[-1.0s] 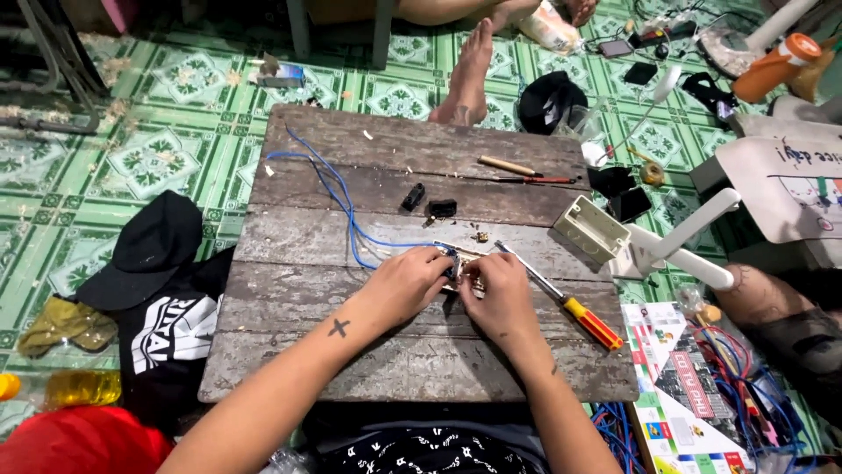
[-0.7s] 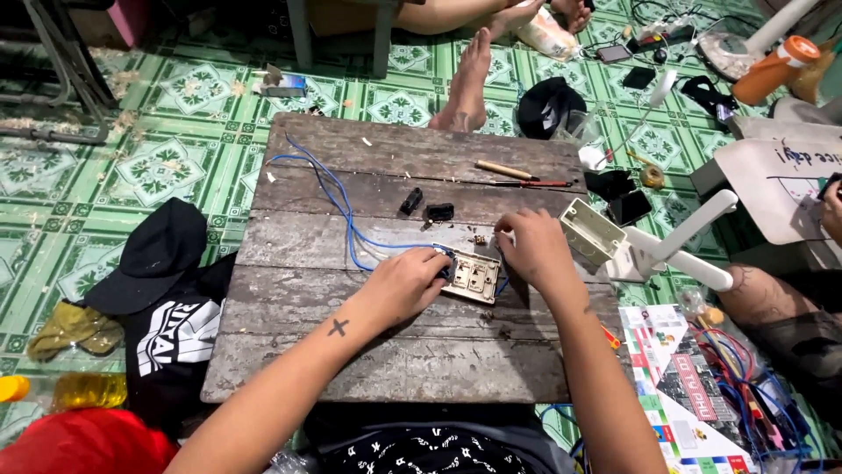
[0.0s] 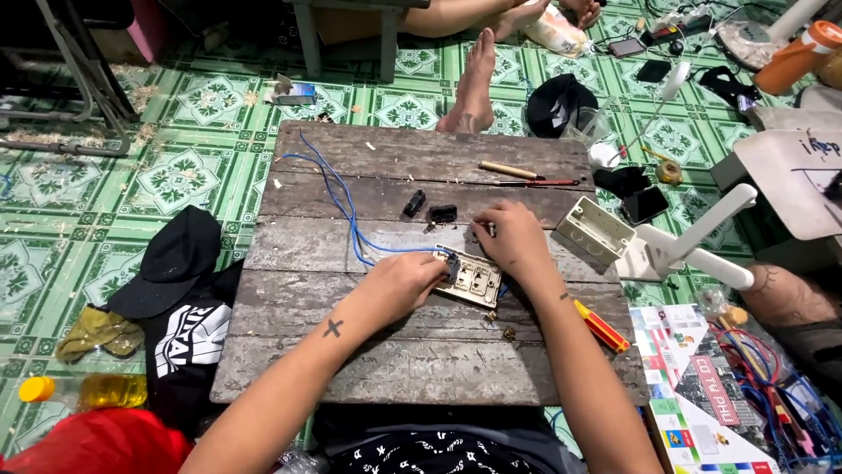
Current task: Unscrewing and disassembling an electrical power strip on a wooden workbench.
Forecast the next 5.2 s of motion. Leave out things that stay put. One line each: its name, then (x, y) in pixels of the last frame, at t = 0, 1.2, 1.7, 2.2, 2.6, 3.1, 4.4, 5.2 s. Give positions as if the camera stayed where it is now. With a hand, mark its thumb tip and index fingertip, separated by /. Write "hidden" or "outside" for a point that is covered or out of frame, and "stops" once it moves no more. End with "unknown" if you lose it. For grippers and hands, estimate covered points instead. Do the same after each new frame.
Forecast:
beige power strip faceplate with blue wires: (466, 275) (473, 278) (475, 278) (478, 281) (486, 279) (453, 323) (482, 277) (483, 277)
left hand: (439, 278)/(441, 274) (446, 288)/(450, 278) (453, 286)/(455, 276) (459, 288)/(457, 278) (463, 284)/(455, 272) (411, 325)/(405, 311) (464, 283)/(458, 278) (464, 282)/(457, 276)
right hand: (476, 228)/(478, 225) (496, 285)/(491, 277) (482, 287)/(478, 280) (480, 288)/(479, 281) (509, 284)/(507, 281) (577, 326)/(581, 337) (476, 286)/(477, 281) (468, 288)/(469, 282)

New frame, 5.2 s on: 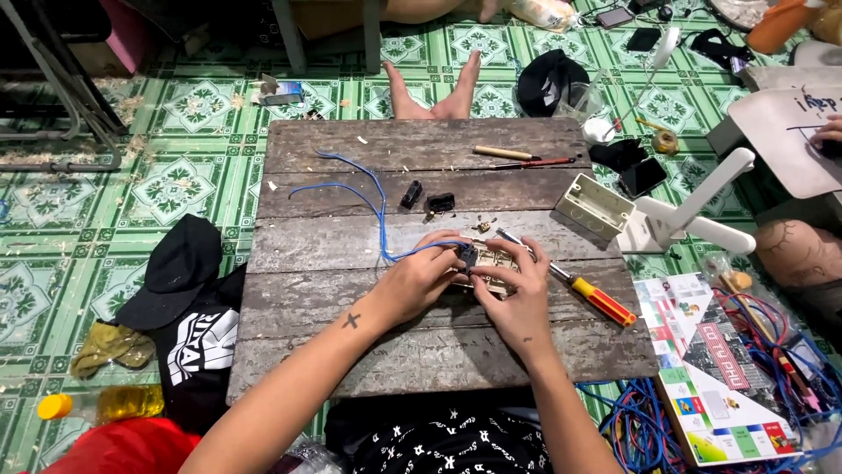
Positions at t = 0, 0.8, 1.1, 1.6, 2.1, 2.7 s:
beige power strip faceplate with blue wires: (487, 266) (489, 262) (492, 265) (490, 273) (480, 283) (480, 287)
screwdriver with red and yellow handle: (575, 282) (575, 282) (575, 282) (578, 285) (579, 349) (540, 352)
left hand: (467, 273)/(460, 268) (465, 273)/(461, 268) (471, 273)/(463, 267) (462, 279)/(456, 269) (451, 284)/(449, 275) (453, 291)/(450, 281)
right hand: (472, 278)/(472, 272) (475, 271)/(478, 273) (491, 267)/(483, 266) (590, 304)/(592, 284) (588, 373)/(589, 354) (548, 375)/(552, 355)

